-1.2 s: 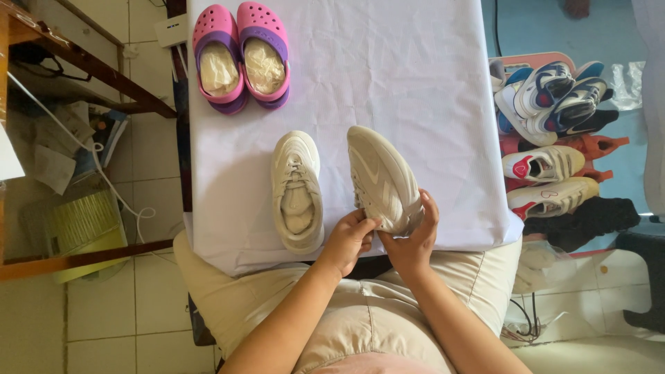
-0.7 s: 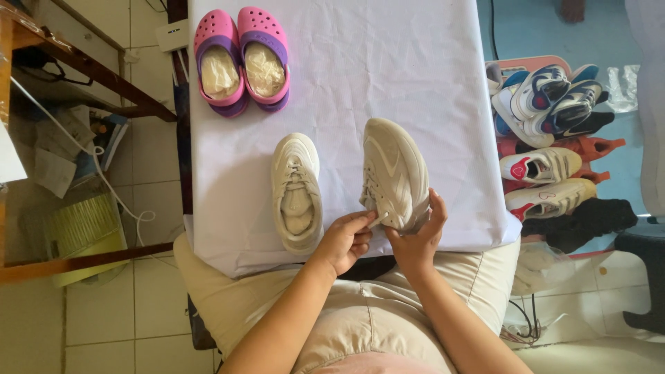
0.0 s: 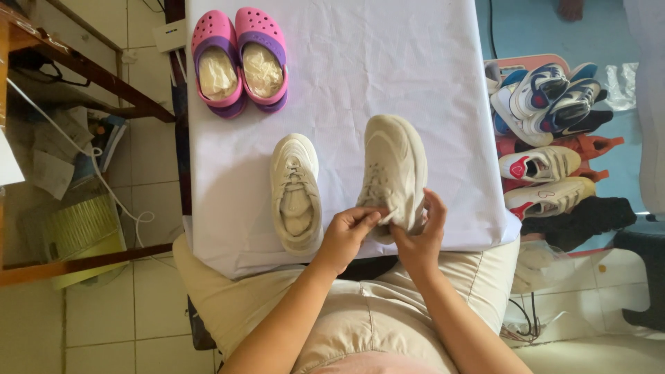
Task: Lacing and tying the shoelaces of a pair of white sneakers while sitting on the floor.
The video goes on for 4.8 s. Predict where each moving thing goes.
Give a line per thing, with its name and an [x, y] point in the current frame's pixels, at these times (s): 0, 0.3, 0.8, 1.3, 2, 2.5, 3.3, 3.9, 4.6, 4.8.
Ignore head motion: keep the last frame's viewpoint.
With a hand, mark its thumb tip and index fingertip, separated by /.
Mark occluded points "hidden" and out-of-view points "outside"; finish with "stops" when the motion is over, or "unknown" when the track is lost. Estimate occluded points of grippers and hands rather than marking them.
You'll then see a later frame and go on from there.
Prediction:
white sneaker: [394, 177] [366, 204] stops
left hand: [381, 215]/[387, 215] [371, 208]/[371, 194] [384, 219]/[379, 201] [379, 197]/[377, 193] [388, 191]/[385, 190] [388, 186]/[383, 188] [388, 201]/[382, 193] [381, 201]/[380, 195] [387, 193]/[381, 193] [388, 192]/[380, 194]
right hand: [391, 221]/[428, 192] [391, 208]/[391, 197] [386, 213]/[393, 203] [396, 202]/[392, 203] [401, 195]/[397, 198] [401, 195]/[396, 199] [390, 200]/[392, 201] [391, 201]/[390, 202] stops

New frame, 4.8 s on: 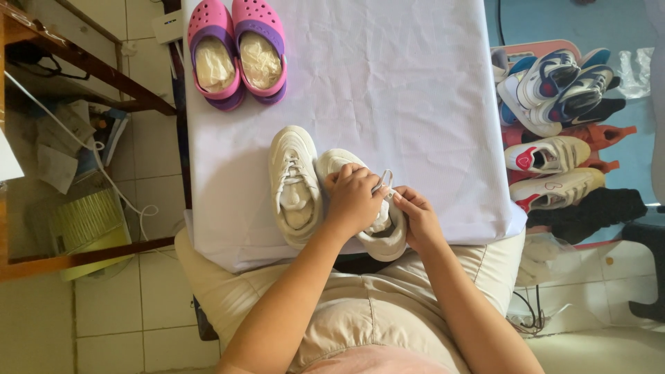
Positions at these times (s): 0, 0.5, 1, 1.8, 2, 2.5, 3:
white sneaker: [365, 205] [365, 205] [383, 173] [368, 179] [369, 177] [369, 178] [374, 173]
left hand: [387, 188]/[380, 190] [388, 195]/[382, 190] [378, 199]/[380, 173] [361, 208]/[357, 211] [366, 206]/[361, 209] [362, 206]/[361, 207] [368, 204]/[367, 204]
right hand: [395, 194]/[391, 198] [390, 202]/[392, 202] [397, 200]/[395, 203] [375, 207]/[389, 185] [374, 207]/[391, 185] [373, 207]/[390, 184] [379, 209]/[384, 205]

